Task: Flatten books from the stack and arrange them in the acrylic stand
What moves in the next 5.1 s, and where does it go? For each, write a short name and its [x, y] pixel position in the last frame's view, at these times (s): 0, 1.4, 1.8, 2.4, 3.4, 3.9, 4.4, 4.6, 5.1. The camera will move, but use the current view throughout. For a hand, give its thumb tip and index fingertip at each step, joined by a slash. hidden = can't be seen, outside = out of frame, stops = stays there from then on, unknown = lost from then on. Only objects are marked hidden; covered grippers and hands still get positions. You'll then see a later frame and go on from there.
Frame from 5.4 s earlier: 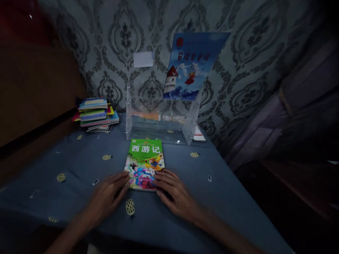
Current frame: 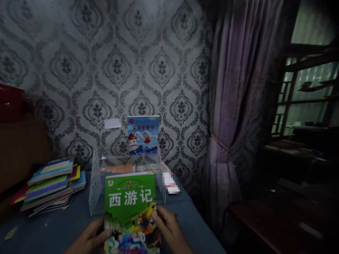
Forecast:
green Journey to the West book: [131, 215] [146, 137] [145, 137] [143, 142] [144, 149] stops
right hand: [152, 212]/[148, 217] [156, 140]/[154, 141] [156, 140]/[155, 141] [155, 143]/[154, 145] [156, 139]/[153, 138] stops

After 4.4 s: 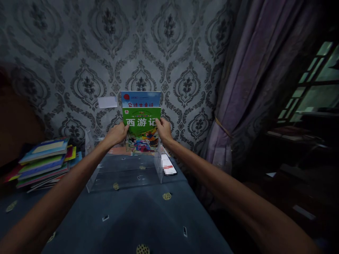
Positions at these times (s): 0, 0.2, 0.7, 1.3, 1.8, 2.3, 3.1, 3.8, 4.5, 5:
blue book with cream text panel: [46, 150] [46, 150] [46, 150] [46, 150] [46, 150] [46, 150] [46, 150] [46, 150] [48, 147] [39, 162]
right hand: [155, 119]/[153, 122] [155, 119]/[153, 121] [155, 120]/[153, 121] [157, 121]/[153, 121] [156, 120]/[157, 122] [158, 124]/[157, 123] [161, 129]/[160, 126] [97, 215]/[99, 214] unknown

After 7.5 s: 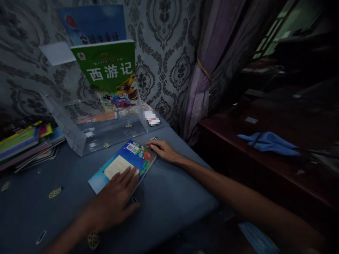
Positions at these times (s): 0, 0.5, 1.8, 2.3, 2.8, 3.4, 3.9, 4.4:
left hand: [134, 199]/[139, 174] [149, 164]/[145, 154] stops
right hand: [150, 146]/[143, 145] [157, 147]/[150, 145] [160, 148]/[153, 144] stops

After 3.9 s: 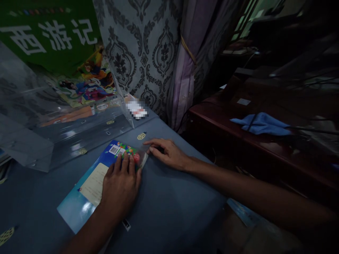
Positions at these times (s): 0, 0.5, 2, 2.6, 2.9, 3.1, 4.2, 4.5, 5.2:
blue book with cream text panel: [101, 187] [101, 187] [100, 187] [100, 187] [100, 186] [101, 187] [103, 194] [108, 201] [102, 206]
left hand: [137, 168]/[133, 156] [137, 168]/[133, 156] [137, 168]/[133, 157] [138, 168]/[133, 157] [138, 169]/[133, 156] [139, 169]/[133, 156] [124, 158]/[122, 146] [117, 159]/[108, 156] [98, 167]/[105, 156]
right hand: [150, 149]/[142, 145] [150, 148]/[142, 144] [151, 148]/[142, 145] [151, 147]/[142, 144] [149, 152]/[141, 151] [149, 156]/[143, 156] [134, 163]/[128, 158] [125, 167]/[117, 157] [119, 155]/[109, 150]

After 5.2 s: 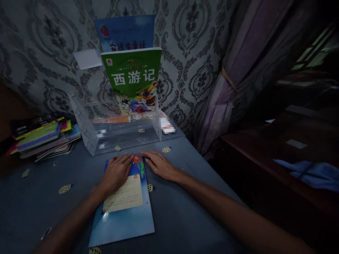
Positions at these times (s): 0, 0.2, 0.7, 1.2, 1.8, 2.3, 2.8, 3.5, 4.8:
blue book with cream text panel: [123, 196] [123, 195] [123, 195] [124, 192] [123, 189] [123, 175] [122, 177] stops
left hand: [129, 163]/[134, 156] [137, 161]/[142, 154] [134, 158]/[141, 153] [138, 172]/[143, 164] [147, 227]/[153, 190] [144, 208]/[148, 182] [144, 205]/[147, 193] [142, 203]/[147, 193] [115, 236]/[121, 198]
right hand: [146, 160]/[139, 153] [147, 158]/[140, 150] [147, 160]/[138, 152] [145, 160]/[137, 154] [142, 160]/[136, 155] [137, 156]/[134, 149] [136, 159]/[134, 149] [149, 196]/[140, 186] [155, 209]/[145, 207]

